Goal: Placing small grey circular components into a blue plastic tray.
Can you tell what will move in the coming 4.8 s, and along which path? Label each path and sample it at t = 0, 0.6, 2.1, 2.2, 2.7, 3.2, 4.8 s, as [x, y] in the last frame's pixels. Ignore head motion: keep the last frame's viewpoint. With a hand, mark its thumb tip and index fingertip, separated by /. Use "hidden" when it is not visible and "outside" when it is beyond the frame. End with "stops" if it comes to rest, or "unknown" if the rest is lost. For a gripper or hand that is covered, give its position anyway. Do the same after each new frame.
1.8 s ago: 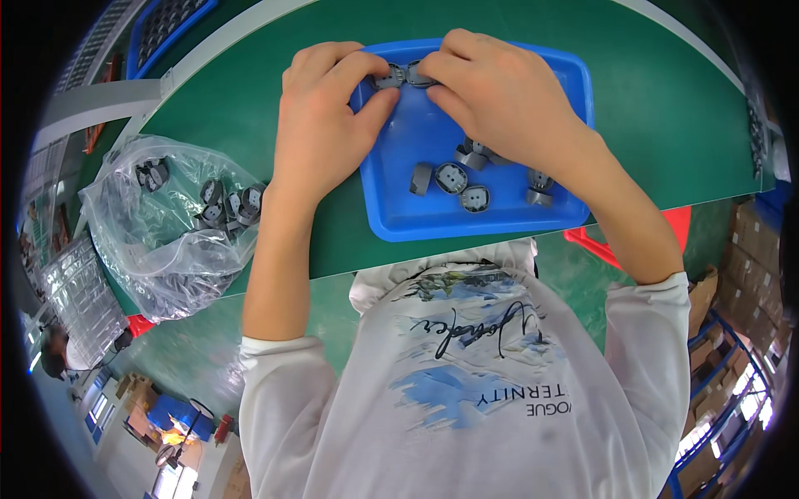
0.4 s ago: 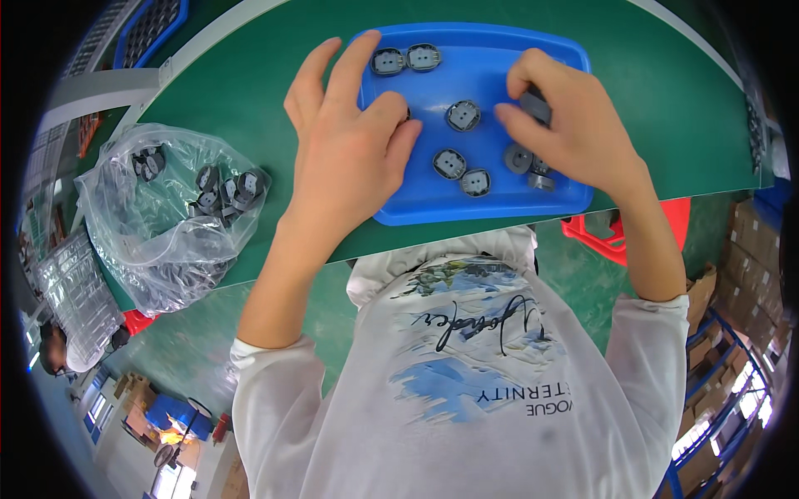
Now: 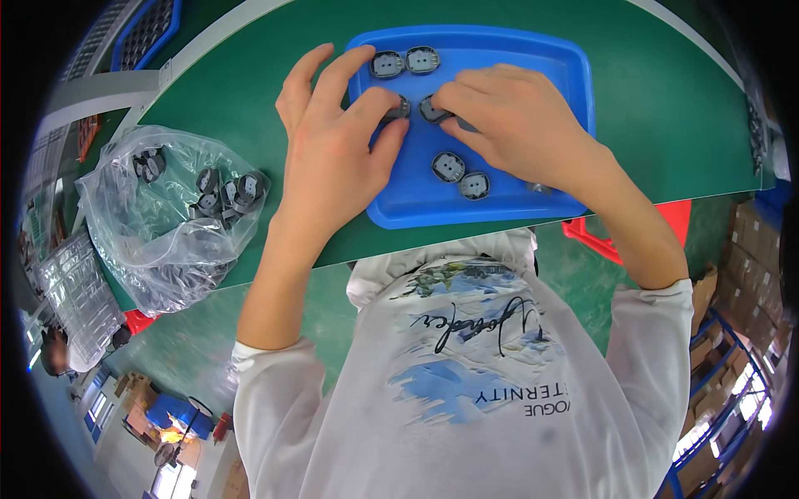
grey circular component: [397, 109] [392, 86] [389, 107] stops
grey circular component: [434, 109] [425, 86] [430, 115] [430, 115] [427, 108] [420, 100] [420, 100]
grey circular component: [466, 124] [452, 101] hidden [436, 158] [422, 146] [401, 155] hidden
left hand: [390, 125]/[389, 108] [385, 103]/[382, 82] [445, 191]/[447, 164] [426, 189]/[422, 163] [420, 155]/[415, 129] [400, 171]/[399, 145] [440, 140]/[441, 129]
right hand: [451, 130]/[448, 111] [435, 106]/[439, 83] [462, 168]/[458, 144] [460, 156]/[455, 132] [451, 121]/[443, 113] [461, 89]/[458, 71] outside

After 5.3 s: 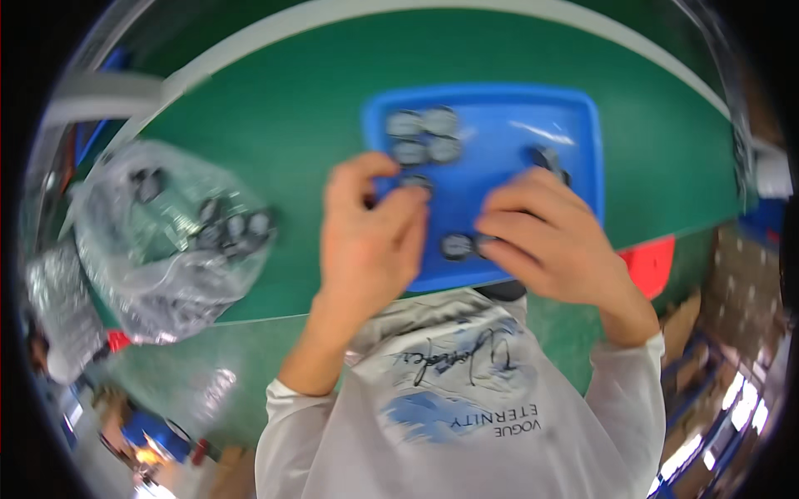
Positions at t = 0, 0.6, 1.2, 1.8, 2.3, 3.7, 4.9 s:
grey circular component: [416, 187] [437, 186] [439, 184] [439, 180] [435, 182] stops
grey circular component: [457, 246] [471, 210] [468, 186] [467, 178] stops
left hand: [415, 210]/[421, 195] [430, 210]/[441, 193] [433, 207]/[437, 188] [435, 200]/[440, 181] [435, 201]/[437, 181] [439, 195]/[435, 179] [483, 289]/[489, 258]
right hand: [495, 245]/[495, 223] [486, 231]/[478, 204] [490, 216]/[479, 192] [484, 198]/[474, 180] [518, 179]/[509, 150] [493, 139]/[487, 103] [478, 176]/[485, 146]

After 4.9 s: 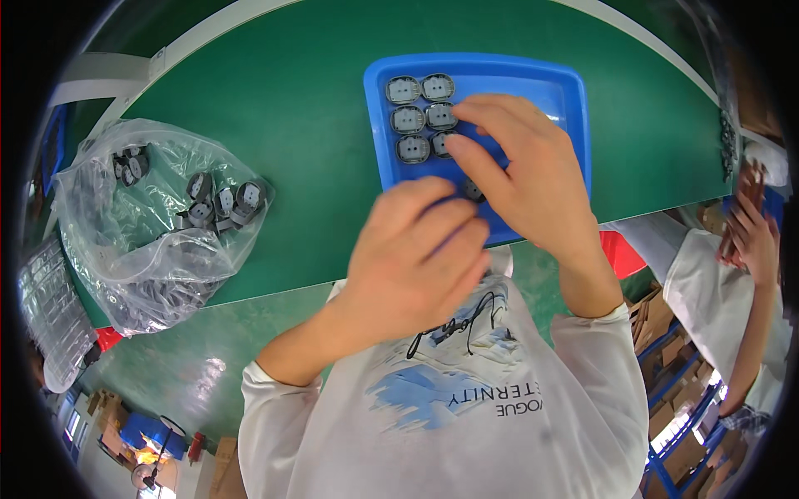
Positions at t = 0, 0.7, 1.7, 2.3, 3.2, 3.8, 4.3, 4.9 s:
grey circular component: [473, 190] [421, 202] [417, 175] stops
grey circular component: hidden [489, 186] [447, 172] stops
grey circular component: hidden [527, 137] [527, 137] [527, 137] [427, 215] [420, 206] stops
grey circular component: hidden hidden [543, 144] [543, 144] [480, 199] [468, 193] [457, 199] [450, 199]
left hand: [469, 254]/[475, 221] [417, 231]/[420, 206] [409, 195]/[416, 177] [451, 188]/[467, 160] [408, 216]/[412, 206] [400, 212]/[408, 168] [402, 218]/[411, 167] [412, 215]/[417, 174]
right hand: [459, 139]/[465, 110] [492, 197]/[488, 167] [458, 191]/[458, 171] [558, 145]/[556, 106] [483, 213]/[468, 189] [470, 213]/[485, 191] [466, 215]/[476, 187] [507, 189]/[513, 162]

